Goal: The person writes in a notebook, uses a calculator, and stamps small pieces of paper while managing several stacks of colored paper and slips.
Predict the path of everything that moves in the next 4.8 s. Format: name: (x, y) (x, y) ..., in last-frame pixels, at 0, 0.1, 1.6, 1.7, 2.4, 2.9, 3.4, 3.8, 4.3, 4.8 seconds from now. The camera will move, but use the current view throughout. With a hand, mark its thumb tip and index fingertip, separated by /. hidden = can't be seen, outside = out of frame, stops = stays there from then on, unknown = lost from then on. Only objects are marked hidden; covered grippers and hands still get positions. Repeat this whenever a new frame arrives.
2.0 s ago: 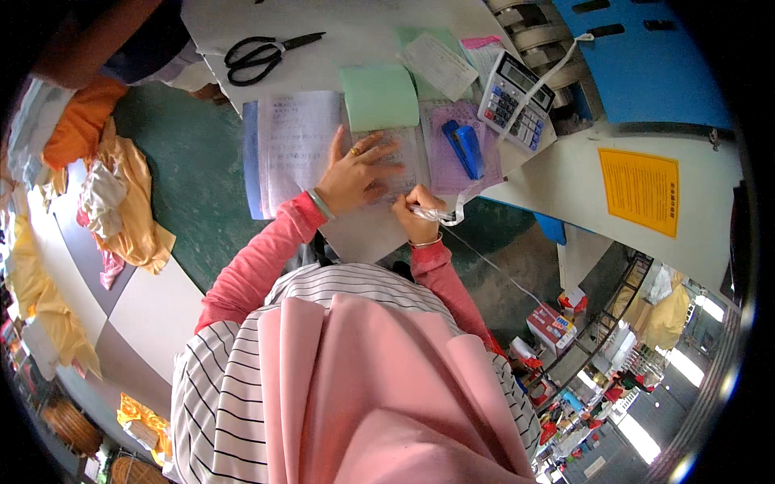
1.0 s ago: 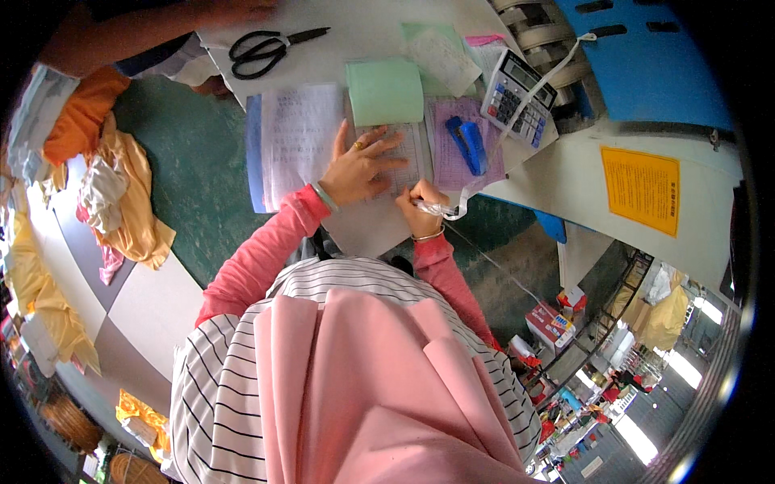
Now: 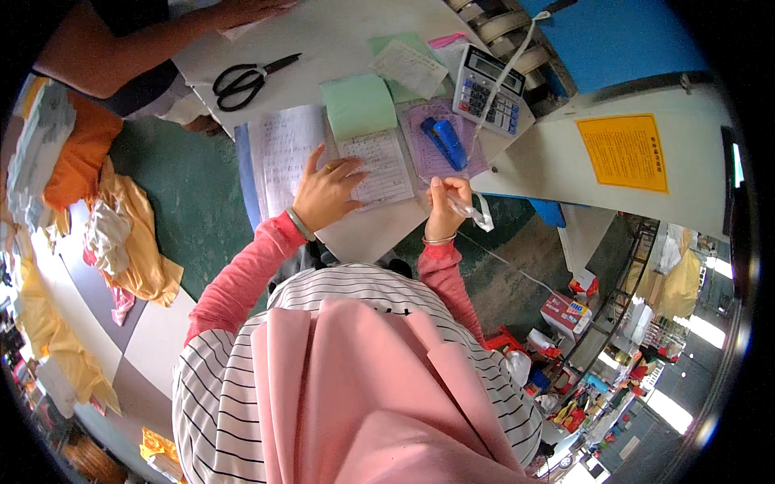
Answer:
pen with white cloth tether: (452, 200) (457, 204) (431, 179) (433, 178) (433, 177) (446, 158) (447, 152) (443, 149) (448, 134) (452, 118)
pink receipt slip: hidden hidden hidden hidden (377, 171) (381, 144) (386, 131) (389, 128) (387, 117) (391, 112)
left hand: (357, 204)/(363, 180) (356, 202)/(361, 182) (372, 207)/(361, 181) (372, 207)/(360, 181) (322, 120)/(324, 106) (340, 168)/(364, 134) (362, 155)/(356, 112) (354, 144)/(356, 108) (342, 146)/(350, 106) (350, 149)/(347, 105)
right hand: (438, 180)/(442, 186) (448, 181)/(440, 186) (403, 178)/(409, 175) (403, 181)/(404, 183) (409, 180)/(416, 188) (424, 166)/(412, 153) (415, 150)/(430, 154) (416, 150)/(427, 147) (417, 133)/(432, 136) (424, 121)/(438, 126)

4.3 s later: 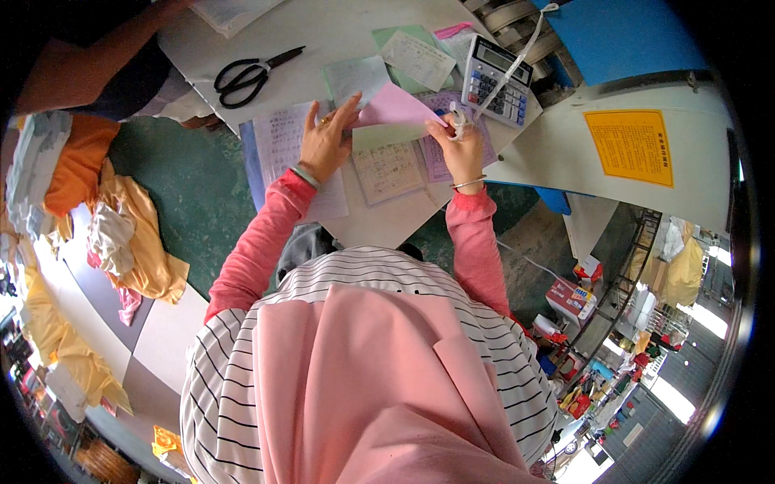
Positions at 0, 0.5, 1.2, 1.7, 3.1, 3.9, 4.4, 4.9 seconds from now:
pen with white cloth tether: (458, 125) (461, 108) (490, 100) (515, 105) (485, 137) (468, 118) (504, 155) (421, 178)
pink receipt slip: (397, 109) (400, 103) (424, 92) (465, 80) (452, 140) stops
blue stapler: (452, 131) (452, 131) (452, 131) (452, 131) (473, 125) (456, 130) (446, 119) (446, 119)
left hand: (350, 137)/(358, 97) (358, 140)/(354, 95) (357, 139)/(358, 101) (356, 135)/(361, 106) (417, 158)/(429, 154) (420, 180)/(430, 162) (362, 182)/(370, 149) (357, 183)/(370, 156)
right hand: (427, 124)/(441, 127) (433, 111)/(447, 116) (458, 101)/(464, 106) (497, 96)/(500, 104) (473, 137)/(482, 135) (471, 126)/(464, 109) (477, 146)/(469, 145) (403, 179)/(428, 176)

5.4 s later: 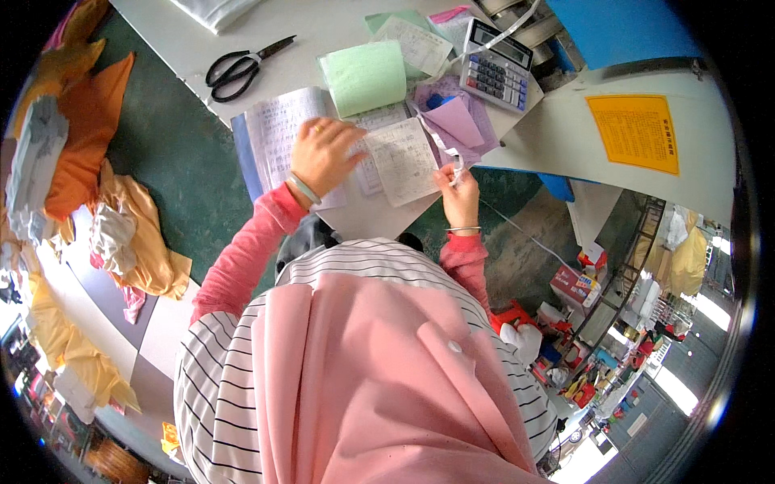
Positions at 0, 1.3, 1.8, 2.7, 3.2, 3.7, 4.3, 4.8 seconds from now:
pen with white cloth tether: (457, 171) (459, 171) (465, 178) (462, 189) (511, 197) (414, 166) (440, 174) (438, 159)
off-white handwritten card: (403, 161) (401, 170) (407, 173) (407, 194) (451, 224) (362, 202) (369, 170) (384, 151)
left hand: (354, 148)/(353, 121) (340, 112)/(341, 107) (363, 157)/(359, 112) (356, 121)/(356, 117) (348, 119)/(351, 114) (356, 125)/(354, 117) (351, 111)/(345, 113) (346, 103)/(351, 97)
right hand: (436, 173)/(443, 175) (435, 173)/(438, 177) (440, 181)/(445, 183) (437, 195)/(441, 195) (473, 202)/(475, 200) (400, 177)/(401, 162) (415, 171)/(417, 171) (421, 163)/(424, 168)

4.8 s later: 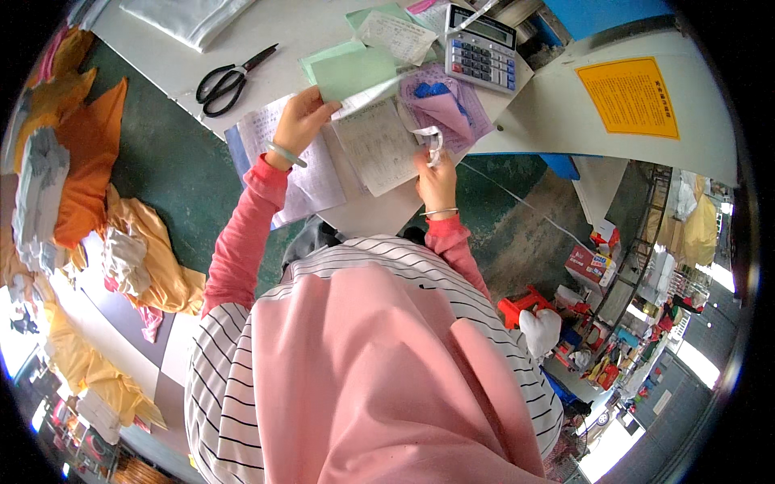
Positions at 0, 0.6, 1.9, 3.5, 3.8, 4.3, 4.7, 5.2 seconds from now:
pen with white cloth tether: (434, 149) (482, 150) (414, 137) (410, 144) (384, 126) (384, 115) stops
receipt book with green, white and pink pages: (364, 100) (365, 120) (364, 114) (367, 116) (336, 108) (338, 86) (351, 84) (344, 91)
left hand: (334, 104)/(339, 97) (352, 151)/(356, 132) (359, 131)/(348, 129) (359, 133)/(345, 127) (328, 130)/(313, 112) (378, 117)/(366, 97) (381, 111)/(369, 93) (363, 107)/(351, 90)
right hand: (417, 155)/(421, 160) (483, 124)/(448, 131) (380, 147)/(387, 148) (380, 143)/(391, 148) (360, 131)/(371, 134) (361, 118)/(372, 124) stops

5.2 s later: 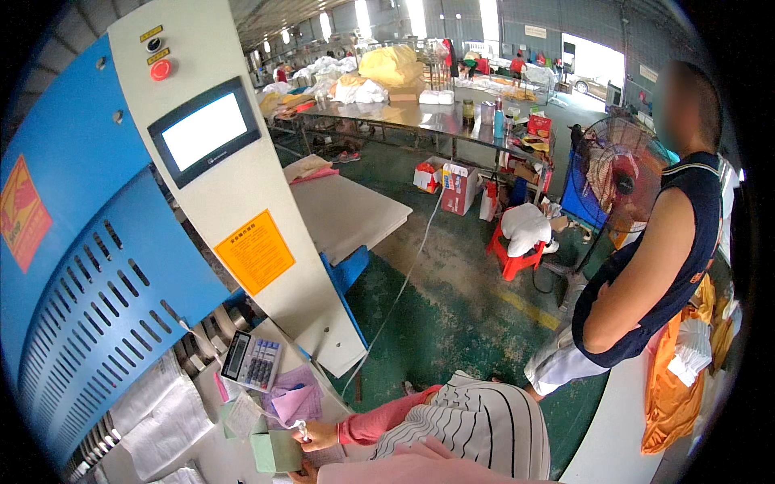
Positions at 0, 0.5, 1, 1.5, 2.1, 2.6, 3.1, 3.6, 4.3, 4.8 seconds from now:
left hand: (300, 443)/(287, 447) (300, 442)/(288, 446) (296, 435)/(284, 438) (297, 434)/(285, 437) (303, 455)/(293, 459) (301, 470)/(294, 472) stops

